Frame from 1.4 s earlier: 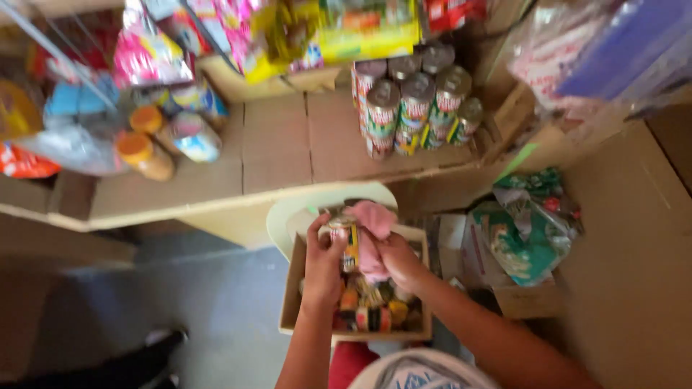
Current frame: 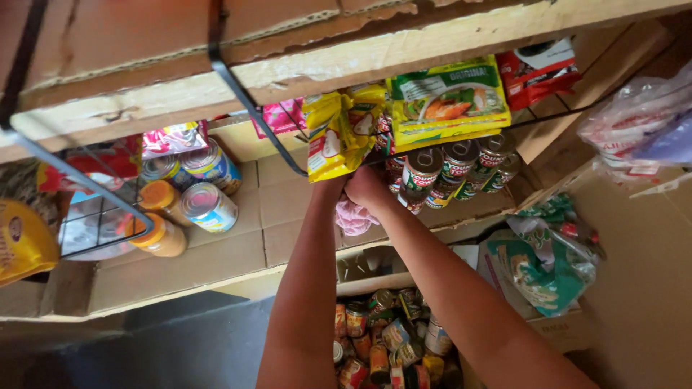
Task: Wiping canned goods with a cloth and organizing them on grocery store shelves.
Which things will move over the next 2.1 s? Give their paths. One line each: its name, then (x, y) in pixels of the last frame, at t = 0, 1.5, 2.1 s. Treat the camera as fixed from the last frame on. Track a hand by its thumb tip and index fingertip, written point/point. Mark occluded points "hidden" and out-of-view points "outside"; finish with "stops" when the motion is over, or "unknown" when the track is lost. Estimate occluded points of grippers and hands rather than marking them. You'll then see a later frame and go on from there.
pink cloth: (354, 216) (370, 306) (376, 296)
small can with orange and red label: hidden (336, 326) (347, 316)
left hand: (365, 151)/(350, 133) (357, 310)/(353, 301) (354, 321)/(337, 308)
right hand: (340, 177)/(344, 168) (362, 309)/(362, 298) (370, 296)/(368, 296)

